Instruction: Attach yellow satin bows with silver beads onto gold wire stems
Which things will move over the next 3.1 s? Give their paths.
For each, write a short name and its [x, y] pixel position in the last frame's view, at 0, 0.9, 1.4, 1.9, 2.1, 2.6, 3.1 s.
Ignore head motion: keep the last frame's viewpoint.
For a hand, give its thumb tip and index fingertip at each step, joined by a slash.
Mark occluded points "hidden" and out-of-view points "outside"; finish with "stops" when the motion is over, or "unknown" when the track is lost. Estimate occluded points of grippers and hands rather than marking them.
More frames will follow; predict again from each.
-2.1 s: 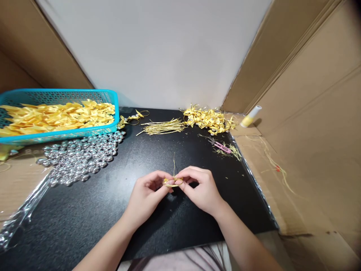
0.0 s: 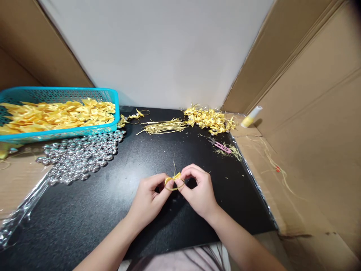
left hand: [173, 181]/[166, 196] [175, 184]/[171, 193] [171, 180]/[166, 194] [175, 182]/[170, 195] [173, 183]/[168, 197] [177, 186]/[172, 194] [178, 189]/[170, 201]
right hand: [178, 180]/[182, 184] [178, 178]/[176, 186] [176, 183]/[176, 181] [178, 179]/[179, 183] [178, 180]/[180, 184] [177, 177]/[174, 181] [176, 181]/[178, 191]

